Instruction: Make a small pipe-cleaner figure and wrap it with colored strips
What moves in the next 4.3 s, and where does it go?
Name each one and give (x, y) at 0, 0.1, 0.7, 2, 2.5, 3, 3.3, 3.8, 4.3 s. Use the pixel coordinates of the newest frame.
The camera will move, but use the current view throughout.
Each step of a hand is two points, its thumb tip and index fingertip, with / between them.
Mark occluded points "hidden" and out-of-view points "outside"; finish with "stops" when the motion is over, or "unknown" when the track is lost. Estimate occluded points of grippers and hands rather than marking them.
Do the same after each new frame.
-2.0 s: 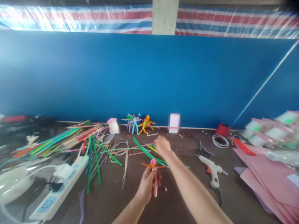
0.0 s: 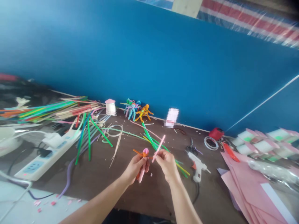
pink wrapping pipe cleaner: (159, 148) (159, 148) (153, 152) (152, 143) (151, 144) (150, 144) (151, 144) (153, 146) (150, 149)
right hand: (155, 156)/(155, 156) (155, 155)/(154, 154) (158, 146)/(156, 153) (150, 152)/(149, 154) (150, 151)/(148, 154) (150, 152)/(149, 155) (149, 153)/(147, 155) (149, 153)/(148, 156) (170, 155)/(172, 152)

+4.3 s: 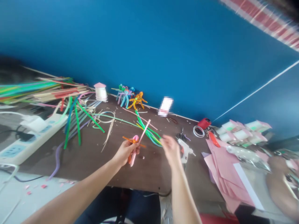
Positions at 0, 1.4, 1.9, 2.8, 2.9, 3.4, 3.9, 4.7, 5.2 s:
pink wrapping pipe cleaner: (144, 132) (139, 128) (139, 130) (143, 130) (143, 131) (145, 132) stops
white hot glue gun: (186, 149) (155, 145) (154, 145) (187, 150) stops
left hand: (140, 143)/(138, 144) (135, 139)/(136, 141) (136, 139)/(136, 142) (138, 141)/(137, 143) stops
right hand: (161, 141)/(164, 138) (155, 154)/(159, 146) (156, 155)/(157, 146) (184, 154)/(185, 154) (185, 154)/(187, 154) (139, 145)/(137, 143) (142, 145)/(139, 145) (142, 144)/(141, 147) (142, 144)/(141, 147)

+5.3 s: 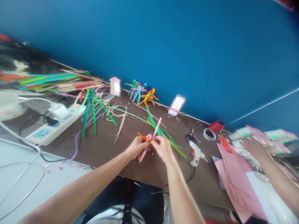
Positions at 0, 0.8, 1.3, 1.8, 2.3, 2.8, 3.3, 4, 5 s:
pink wrapping pipe cleaner: (157, 129) (157, 128) (157, 129) (157, 129) (155, 130) (155, 137) (153, 143) (151, 142) (155, 141)

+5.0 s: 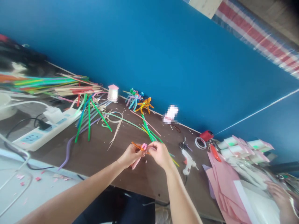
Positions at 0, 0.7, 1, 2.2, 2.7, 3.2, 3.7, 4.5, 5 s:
pink wrapping pipe cleaner: (149, 148) (145, 155) (146, 159) (149, 148) (146, 154) (146, 152) (149, 154) (149, 152) (144, 154)
left hand: (147, 150)/(145, 154) (143, 145)/(142, 149) (144, 145)/(143, 149) (147, 150)/(145, 154) (145, 146)/(144, 150) (147, 150)/(143, 153) (146, 150)/(144, 153) (147, 152)/(145, 154) (144, 147)/(144, 149)
right hand: (149, 149)/(147, 151) (142, 151)/(141, 156) (142, 151)/(142, 160) (150, 148)/(148, 150) (146, 150)/(144, 156) (147, 153)/(146, 160) (148, 149)/(148, 155) (151, 150)/(148, 155) (144, 153)/(142, 162)

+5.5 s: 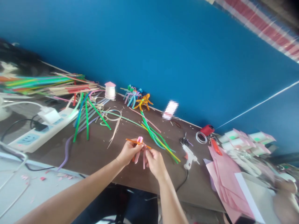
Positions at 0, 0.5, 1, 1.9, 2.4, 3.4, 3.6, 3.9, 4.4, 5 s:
orange and pink pipe-cleaner figure: (139, 146) (139, 146) (138, 145) (137, 146) (137, 146) (137, 146) (138, 148) (139, 148) (143, 156) (142, 160)
pink wrapping pipe cleaner: (144, 157) (140, 158) (146, 146) (146, 145) (144, 147) (147, 141) (148, 138) (150, 139) (151, 155) (152, 165)
left hand: (144, 144)/(144, 146) (145, 145)/(143, 146) (144, 143)/(143, 145) (144, 144)/(142, 145) (144, 144)/(141, 146) (145, 145)/(142, 147) (146, 148)/(142, 147) (147, 147)/(144, 148) (153, 157)/(150, 158) (151, 158)/(147, 159)
right hand: (146, 151)/(144, 157) (147, 146)/(145, 149) (148, 148)/(148, 146) (150, 147)/(146, 144) (147, 147)/(144, 146) (147, 147)/(144, 147) (147, 146)/(146, 150) (149, 146)/(147, 151) (151, 150)/(152, 161) (154, 157)/(151, 157)

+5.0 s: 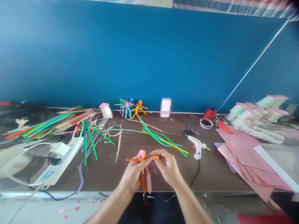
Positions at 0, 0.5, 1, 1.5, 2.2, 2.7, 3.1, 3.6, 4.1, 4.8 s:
pink wrapping pipe cleaner: (154, 164) (154, 175) (154, 160) (153, 167) (160, 154) (155, 161) (154, 162) (159, 159) (151, 161) (152, 166)
left hand: (151, 159)/(149, 160) (153, 159)/(151, 159) (151, 156)/(150, 160) (152, 158)/(149, 162) (156, 164)/(153, 169) (150, 157)/(149, 158) (152, 159)/(150, 160) (155, 165)/(153, 166) (149, 156)/(147, 158) (153, 158)/(151, 161)
right hand: (154, 157)/(152, 157) (151, 162)/(149, 167) (156, 166)/(153, 161) (155, 164)/(153, 160) (157, 158)/(157, 162) (156, 160)/(159, 166) (155, 164)/(154, 170) (158, 160)/(160, 164) (151, 165)/(151, 172) (156, 164)/(155, 161)

